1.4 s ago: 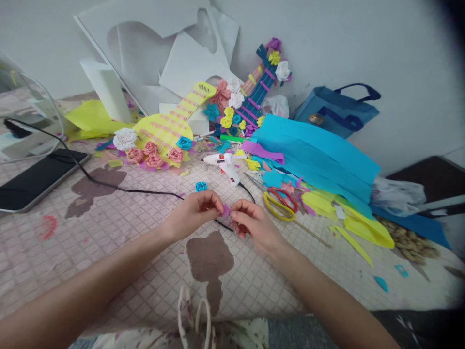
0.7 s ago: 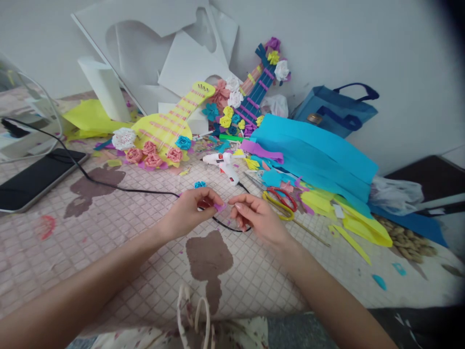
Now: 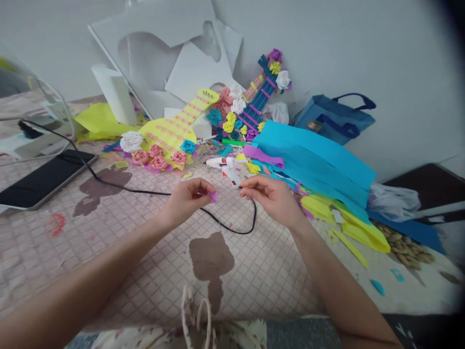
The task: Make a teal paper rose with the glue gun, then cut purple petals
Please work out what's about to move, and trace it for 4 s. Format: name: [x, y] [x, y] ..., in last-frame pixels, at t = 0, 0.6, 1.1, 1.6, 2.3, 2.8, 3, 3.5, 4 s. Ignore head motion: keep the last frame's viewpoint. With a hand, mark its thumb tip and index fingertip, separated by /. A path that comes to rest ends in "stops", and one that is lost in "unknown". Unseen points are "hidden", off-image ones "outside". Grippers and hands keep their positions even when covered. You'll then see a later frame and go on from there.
small purple paper piece: [213, 197] [214, 197] [217, 199] [218, 202] [225, 213] [227, 208] stops
left hand: [215, 198]/[214, 194] [215, 198]/[215, 195] [217, 202]/[217, 199] [218, 204]/[219, 203] [223, 214]/[227, 211] [228, 211]/[225, 211] [229, 210]/[225, 210] [229, 209]/[224, 209] [228, 208]/[223, 204]
right hand: [245, 191]/[242, 190] [246, 194]/[239, 193] [273, 170]/[272, 179] [265, 180]/[263, 176] [231, 210]/[235, 213] [231, 210]/[234, 213] stops

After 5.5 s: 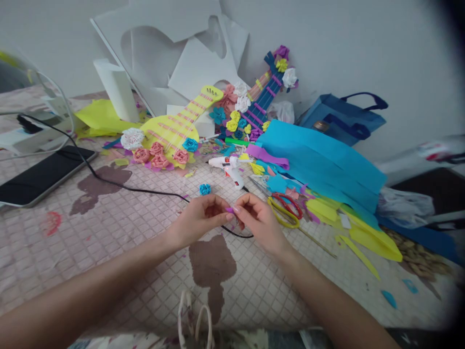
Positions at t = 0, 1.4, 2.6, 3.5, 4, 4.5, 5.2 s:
left hand: [235, 217]/[231, 212] [230, 207]/[226, 213] [230, 208]/[225, 215] [230, 207]/[224, 214] [230, 208]/[226, 214] [231, 208]/[226, 215] [232, 217]/[226, 212]

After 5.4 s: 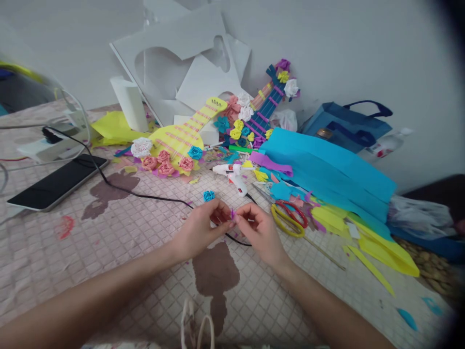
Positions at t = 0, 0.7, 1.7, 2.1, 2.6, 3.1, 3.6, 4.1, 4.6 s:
small purple paper piece: [233, 216] [232, 218] [231, 220] [227, 209] [222, 207] [224, 218] [230, 233] [226, 206] [211, 187]
scissors with yellow and red handles: [281, 211] [281, 211] [281, 211] [281, 211] [278, 208] [284, 205] [245, 211] [255, 206] [237, 220]
left hand: [234, 223]/[231, 219] [233, 219]/[227, 224] [232, 216]/[228, 221] [230, 209]/[222, 214] [226, 207]/[218, 210] [227, 219]/[221, 221] [232, 235]/[226, 237] [229, 207]/[221, 212] [212, 186]/[206, 192]
right hand: [236, 217]/[237, 221] [237, 212]/[235, 220] [232, 220]/[236, 225] [261, 207]/[266, 210] [282, 218]/[293, 214] [269, 221]/[276, 218] [229, 232]/[239, 224] [240, 220]/[243, 216] [229, 235]/[237, 239]

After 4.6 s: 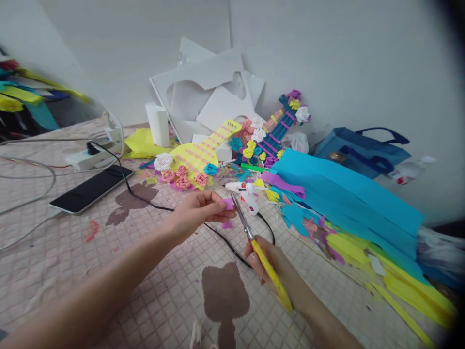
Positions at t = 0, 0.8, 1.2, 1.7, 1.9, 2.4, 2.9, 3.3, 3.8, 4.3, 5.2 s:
small purple paper piece: [228, 205] [229, 206] [229, 206] [229, 205] [228, 204] [228, 205] [227, 204] [226, 206] [225, 208] [225, 210] [236, 222]
scissors with yellow and red handles: [252, 240] [250, 241] [250, 242] [251, 241] [251, 241] [251, 242] [250, 242] [250, 243] [249, 244] [250, 244] [257, 228]
left hand: [229, 204]/[223, 209] [231, 206]/[225, 211] [231, 206]/[225, 211] [227, 204]/[223, 208] [227, 204]/[223, 208] [229, 203]/[226, 209] [229, 204]/[223, 210] [228, 206]/[223, 211] [229, 207]/[220, 212] [229, 208]/[220, 212] [239, 221]/[230, 225]
right hand: [242, 255]/[249, 260] [241, 257]/[251, 261] [240, 256]/[252, 262] [242, 257]/[253, 262] [242, 258]/[253, 263] [242, 258]/[253, 263] [243, 259]/[252, 264] [241, 261]/[251, 266] [241, 261]/[252, 267] [243, 261]/[251, 266] [241, 251]/[247, 249]

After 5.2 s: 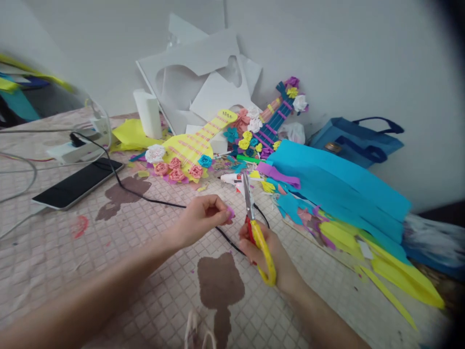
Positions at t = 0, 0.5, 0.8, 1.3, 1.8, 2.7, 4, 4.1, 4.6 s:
small purple paper piece: [231, 213] [239, 228] [241, 233] [242, 230] [224, 203] [222, 204] [221, 200] [221, 203] [230, 213]
scissors with yellow and red handles: [252, 219] [264, 213] [265, 215] [266, 215] [253, 232] [249, 236] [250, 196] [251, 191] [257, 193]
left hand: [234, 213]/[226, 217] [242, 222]/[241, 224] [242, 237]/[253, 230] [248, 231]/[238, 236] [230, 203]/[218, 208] [226, 204]/[215, 209] [226, 202]/[216, 206] [227, 205]/[217, 209] [232, 210]/[226, 215]
right hand: [236, 242]/[243, 240] [241, 231]/[246, 229] [244, 239]/[246, 237] [242, 234]/[247, 233] [243, 249]/[252, 253] [241, 257]/[249, 253] [229, 216]/[238, 213] [228, 211]/[237, 208] [233, 211]/[241, 210]

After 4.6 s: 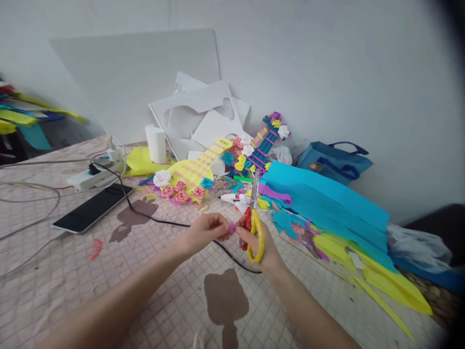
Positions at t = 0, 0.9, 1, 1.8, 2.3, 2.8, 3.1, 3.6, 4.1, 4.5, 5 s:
small purple paper piece: [232, 229] [215, 213] [222, 223] [231, 229] [220, 206] [221, 208] [221, 208] [221, 208] [222, 209] [220, 211] [220, 214]
scissors with yellow and red handles: [254, 210] [242, 220] [243, 219] [248, 216] [242, 234] [241, 237] [241, 238] [242, 239] [244, 241] [243, 242] [244, 245]
left hand: [234, 225]/[228, 231] [217, 214]/[213, 215] [225, 223]/[222, 223] [234, 228]/[227, 233] [220, 206]/[217, 211] [222, 207]/[218, 213] [222, 207]/[218, 213] [222, 207]/[219, 213] [222, 208]/[217, 214] [221, 210]/[216, 215] [221, 213]/[216, 218]
right hand: [234, 226]/[241, 225] [230, 232]/[232, 237] [228, 233]/[234, 234] [235, 228]/[239, 230] [234, 248]/[240, 253] [235, 252]/[245, 258] [235, 255]/[244, 257] [237, 256]/[245, 259] [237, 257]/[248, 260] [237, 259]/[248, 263] [238, 259]/[250, 265]

